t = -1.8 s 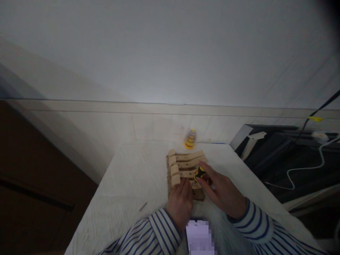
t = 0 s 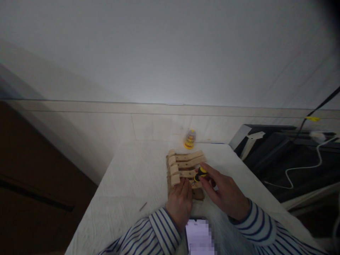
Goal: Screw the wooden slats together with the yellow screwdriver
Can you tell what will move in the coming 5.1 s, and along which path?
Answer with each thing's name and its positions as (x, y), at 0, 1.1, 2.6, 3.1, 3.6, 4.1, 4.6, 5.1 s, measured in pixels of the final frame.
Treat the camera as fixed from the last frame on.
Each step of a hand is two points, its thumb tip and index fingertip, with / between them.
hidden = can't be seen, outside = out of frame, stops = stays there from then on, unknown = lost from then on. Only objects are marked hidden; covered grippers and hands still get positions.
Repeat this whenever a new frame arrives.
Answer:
right hand: (202, 180)/(198, 164) (202, 178)/(201, 165) (202, 180)/(203, 164) (202, 180)/(204, 165) (200, 179)/(202, 164) (199, 179)/(196, 170) (198, 178)/(197, 176) (198, 177)/(199, 173)

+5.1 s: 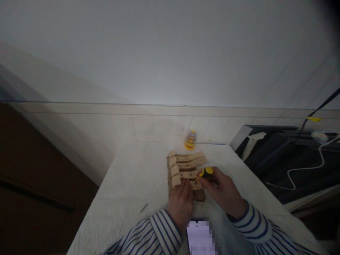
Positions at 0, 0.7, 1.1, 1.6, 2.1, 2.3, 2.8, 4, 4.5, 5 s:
right hand: (199, 179)/(200, 175) (200, 179)/(198, 162) (205, 176)/(201, 162) (203, 176)/(201, 164) (203, 178)/(201, 167) (203, 177)/(201, 166) (202, 176)/(201, 166) (205, 177)/(197, 165) (205, 177)/(199, 167) (204, 177)/(200, 167)

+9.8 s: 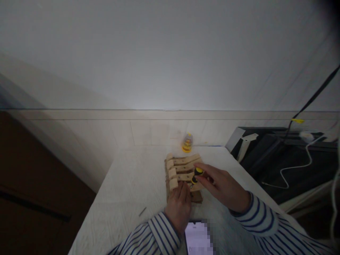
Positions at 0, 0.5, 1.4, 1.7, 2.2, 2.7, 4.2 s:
left hand: (187, 197)/(189, 187) (188, 197)/(189, 187) (186, 197)/(188, 187) (186, 197)/(189, 187) (187, 197)/(189, 187) (187, 197)/(188, 187) (200, 178)/(197, 181)

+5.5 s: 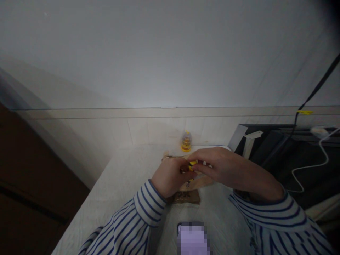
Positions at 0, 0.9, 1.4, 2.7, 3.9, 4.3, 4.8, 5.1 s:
left hand: (196, 174)/(196, 170) (194, 172)/(187, 180) (193, 174)/(191, 179) (193, 177)/(193, 179) (193, 177)/(192, 180) (194, 177)/(195, 179) stops
right hand: (195, 166)/(188, 166) (194, 165)/(190, 168) (193, 167)/(195, 169) (196, 167)/(198, 171) (199, 169)/(192, 171) (197, 168)/(198, 172) stops

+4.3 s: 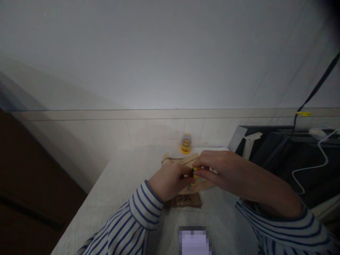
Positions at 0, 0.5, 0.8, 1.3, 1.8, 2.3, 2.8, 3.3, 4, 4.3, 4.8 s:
left hand: (195, 180)/(196, 182) (195, 180)/(197, 180) (196, 177)/(195, 180) (195, 177)/(188, 183) (195, 179)/(197, 180) (196, 179)/(197, 180) (197, 178)/(195, 180) (196, 181)/(198, 180) (198, 183)/(197, 182) (197, 180)/(197, 180) (196, 180)/(200, 180)
right hand: (198, 170)/(199, 175) (197, 169)/(202, 174) (198, 170)/(200, 174) (199, 171)/(188, 171) (198, 170)/(197, 175) (198, 170)/(200, 175) (198, 173)/(191, 172) (200, 172)/(199, 176) (199, 172)/(203, 177) (195, 172)/(193, 173) (197, 170)/(192, 173)

